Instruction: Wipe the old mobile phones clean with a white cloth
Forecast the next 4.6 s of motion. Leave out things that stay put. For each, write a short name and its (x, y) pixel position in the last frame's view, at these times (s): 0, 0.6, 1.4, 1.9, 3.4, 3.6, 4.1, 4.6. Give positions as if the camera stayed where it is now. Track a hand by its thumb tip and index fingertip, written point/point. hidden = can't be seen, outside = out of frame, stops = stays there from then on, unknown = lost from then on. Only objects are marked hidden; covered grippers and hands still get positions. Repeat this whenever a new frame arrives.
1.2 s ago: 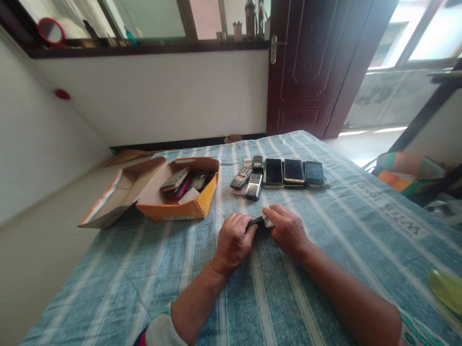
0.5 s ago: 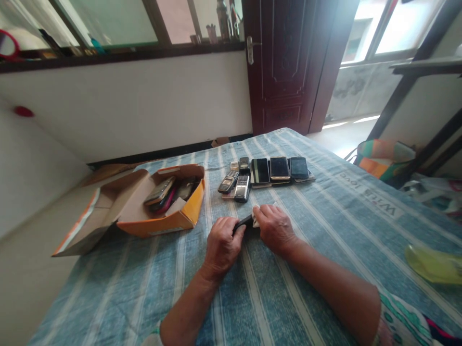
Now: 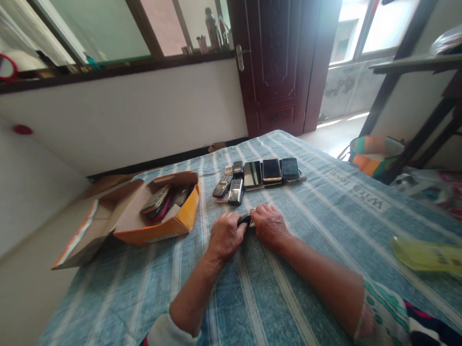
black mobile phone: (244, 220) (235, 216) (229, 224) (232, 225) (221, 211) (221, 211) (223, 209) (224, 209)
white cloth: (252, 220) (246, 211) (236, 217) (239, 218) (224, 203) (224, 205) (231, 203) (235, 205)
left hand: (243, 224)/(243, 224) (238, 218)/(239, 217) (232, 224)/(233, 229) (233, 225)/(233, 232) (224, 209)/(227, 208) (223, 211)/(226, 210) stops
right hand: (255, 220)/(252, 218) (250, 215)/(238, 205) (243, 223)/(228, 214) (245, 221)/(229, 214) (229, 205)/(218, 205) (230, 205)/(217, 205) (234, 204)/(222, 198) (236, 207)/(224, 203)

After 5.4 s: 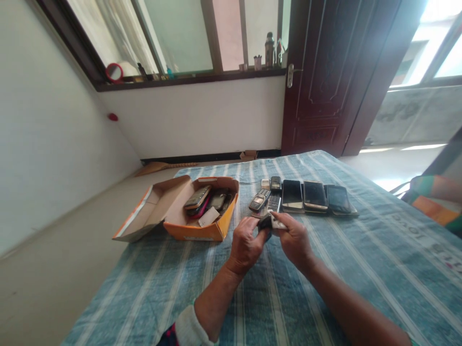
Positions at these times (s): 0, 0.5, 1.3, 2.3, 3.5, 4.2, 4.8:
black mobile phone: (264, 223) (264, 223) (257, 227) (260, 233) (264, 231) stops
white cloth: (277, 223) (278, 227) (269, 231) (269, 228) (275, 227) stops
left hand: (266, 227)/(266, 227) (266, 229)/(266, 226) (258, 233)/(256, 235) (260, 238)/(257, 241) (261, 235)/(261, 235) stops
right hand: (277, 226)/(267, 216) (276, 229)/(267, 220) (275, 233)/(262, 221) (273, 232)/(264, 227) (277, 227)/(271, 224) (281, 226)/(274, 222) (283, 227)/(274, 223)

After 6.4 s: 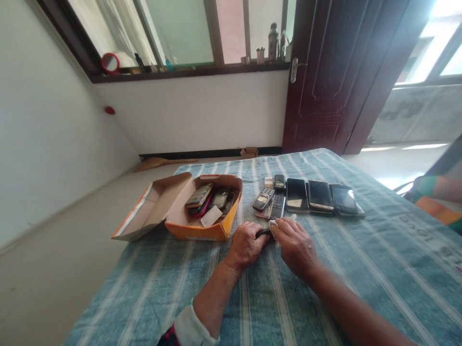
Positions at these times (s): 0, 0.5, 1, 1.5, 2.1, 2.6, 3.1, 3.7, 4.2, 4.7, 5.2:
white cloth: (274, 229) (284, 228) (277, 228) (286, 230) (291, 227) (291, 227) (292, 226) (292, 224) (290, 223) (280, 225) (286, 224)
right hand: (278, 233)/(269, 227) (294, 230)/(279, 221) (284, 233)/(272, 225) (297, 235)/(280, 222) (298, 232)/(283, 220) (294, 228)/(284, 219) (294, 226)/(284, 218) (294, 226)/(285, 215) (297, 229)/(284, 218) (283, 232)/(272, 227) (295, 228)/(283, 219)

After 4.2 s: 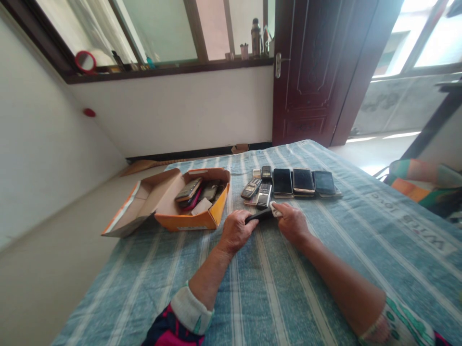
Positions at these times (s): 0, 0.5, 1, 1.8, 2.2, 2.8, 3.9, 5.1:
white cloth: (275, 210) (264, 210) (272, 210) (272, 211) (273, 209) (275, 209) (271, 209) (271, 209)
left hand: (255, 221)/(254, 221) (255, 222)/(255, 221) (255, 222)/(254, 222) (255, 222)/(254, 222) (255, 221)/(254, 222) (255, 221)/(253, 221) (261, 215)/(261, 216) (262, 215)/(261, 215)
right hand: (281, 214)/(270, 206) (267, 216)/(258, 213) (280, 213)/(269, 207) (279, 213)/(267, 206) (282, 213)/(270, 206) (282, 212)/(271, 206) (273, 210)/(262, 203) (274, 210)/(262, 202)

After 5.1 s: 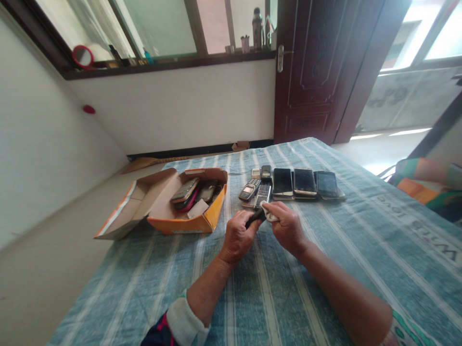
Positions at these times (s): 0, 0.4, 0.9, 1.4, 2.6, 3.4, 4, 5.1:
black mobile phone: (256, 216) (257, 215) (257, 212) (256, 212) (253, 213) (254, 213) (250, 214) (252, 225)
white cloth: (269, 213) (271, 217) (272, 212) (266, 211) (265, 216) (267, 214) (263, 216) (260, 219)
left hand: (260, 220)/(260, 220) (257, 218)/(258, 219) (258, 216)/(260, 212) (259, 215)/(258, 216) (254, 214)/(251, 208) (256, 215)/(254, 210) (252, 216)/(252, 212) (250, 228)/(249, 233)
right hand: (272, 215)/(260, 206) (270, 216)/(260, 210) (272, 211)/(263, 203) (271, 214)/(258, 203) (268, 220)/(257, 211) (270, 217)/(258, 210) (269, 218)/(256, 210) (260, 220)/(256, 221)

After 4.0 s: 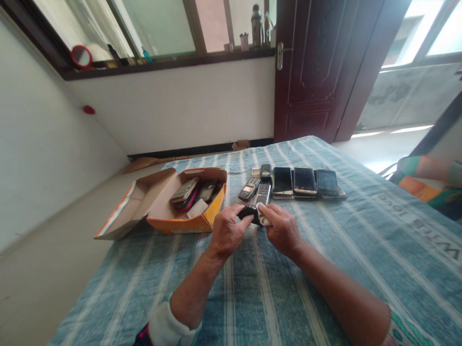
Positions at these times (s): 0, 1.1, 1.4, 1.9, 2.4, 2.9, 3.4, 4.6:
black mobile phone: (249, 213) (251, 224) (247, 223) (247, 225) (254, 222) stops
white cloth: (262, 215) (260, 218) (255, 215) (252, 217) (266, 214) (264, 215) (271, 210) (268, 213)
left hand: (252, 216)/(251, 211) (249, 227)/(248, 232) (250, 228)/(248, 234) (251, 227)/(248, 235) (252, 229)/(248, 235) (252, 228)/(248, 235) (252, 228)/(249, 234) (254, 226)/(252, 232)
right hand: (268, 218)/(256, 209) (259, 220)/(255, 220) (255, 223)/(252, 226) (253, 226)/(251, 226) (268, 214)/(263, 214) (266, 216)/(260, 216) (275, 211)/(265, 207) (269, 213)/(263, 214)

